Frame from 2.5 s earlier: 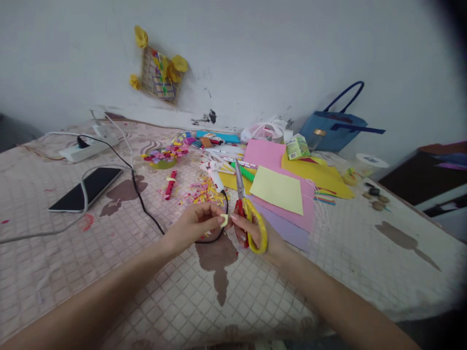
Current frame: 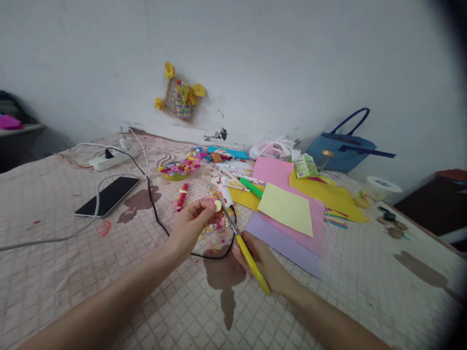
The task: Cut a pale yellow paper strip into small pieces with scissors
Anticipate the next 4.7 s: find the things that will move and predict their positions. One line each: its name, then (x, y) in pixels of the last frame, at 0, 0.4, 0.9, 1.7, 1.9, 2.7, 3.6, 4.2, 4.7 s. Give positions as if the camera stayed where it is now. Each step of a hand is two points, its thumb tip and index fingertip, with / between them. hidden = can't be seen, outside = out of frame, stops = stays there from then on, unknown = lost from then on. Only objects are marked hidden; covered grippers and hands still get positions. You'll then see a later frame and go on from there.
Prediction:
left hand: (216, 206)/(215, 211) (217, 206)/(215, 211) (216, 207)/(215, 212) (215, 206)/(215, 210) (215, 206)/(215, 210) (213, 203)/(212, 207) (213, 203)/(211, 207) (210, 199)/(208, 203) (208, 198)/(206, 202)

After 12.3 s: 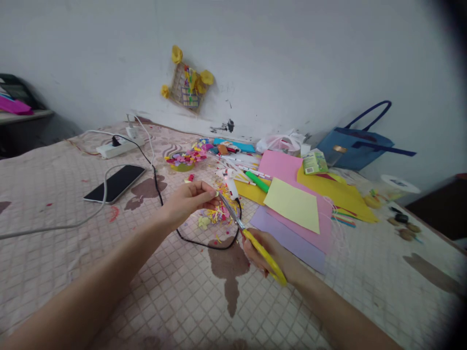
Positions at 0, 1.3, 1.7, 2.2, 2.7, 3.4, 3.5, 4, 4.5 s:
scissors with yellow and red handles: (248, 234) (248, 235) (254, 221) (261, 218) stops
small pale yellow paper piece: (217, 194) (214, 195) (231, 217) (238, 230) stops
left hand: (217, 193)/(214, 196) (215, 194)/(211, 196) (233, 216)/(232, 220) (239, 230)/(236, 219) (242, 226)/(238, 232) (244, 234)/(237, 235) (244, 234)/(237, 235) (242, 243)/(239, 234) (245, 238)/(240, 234)
right hand: (239, 243)/(247, 252) (239, 242)/(250, 251) (246, 228)/(247, 241) (243, 231)/(251, 228) stops

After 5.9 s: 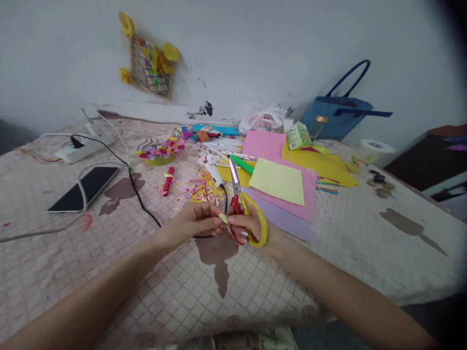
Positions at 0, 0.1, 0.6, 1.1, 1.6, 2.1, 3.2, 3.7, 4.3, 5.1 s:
scissors with yellow and red handles: (242, 202) (241, 202) (241, 202) (241, 202) (241, 202) (241, 203) (235, 207) stops
small pale yellow paper piece: (223, 218) (223, 218) (224, 218) (223, 218) (224, 220) (223, 219) (225, 226) (226, 228) (225, 230) (223, 225)
right hand: (227, 219)/(231, 215) (227, 219)/(231, 216) (227, 219)/(231, 216) (226, 219)/(233, 215) (227, 220)/(231, 216) (228, 213)/(231, 218) (226, 221)/(232, 227) (225, 224)/(230, 228) stops

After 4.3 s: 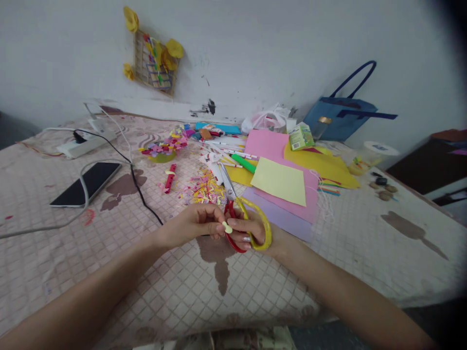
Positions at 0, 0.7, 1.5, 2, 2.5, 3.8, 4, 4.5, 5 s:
scissors with yellow and red handles: (236, 206) (238, 205) (239, 205) (238, 205) (237, 205) (243, 199) (243, 197) (243, 197) (251, 190)
small pale yellow paper piece: (227, 227) (225, 223) (225, 223) (225, 223) (223, 224) (224, 214) (219, 210) (174, 200) (176, 205)
left hand: (226, 229)/(223, 229) (227, 222)/(226, 222) (226, 222)/(226, 221) (225, 219)/(226, 222) (226, 220)/(226, 223) (226, 217)/(220, 221) (219, 213)/(213, 217) (172, 199)/(166, 206) (161, 184)/(161, 190)
right hand: (227, 224)/(231, 225) (225, 224)/(230, 223) (225, 224)/(230, 220) (226, 223)/(230, 221) (225, 225)/(229, 226) (228, 218)/(235, 213) (229, 216)/(235, 213) (230, 212)/(237, 213) (238, 200)/(243, 204)

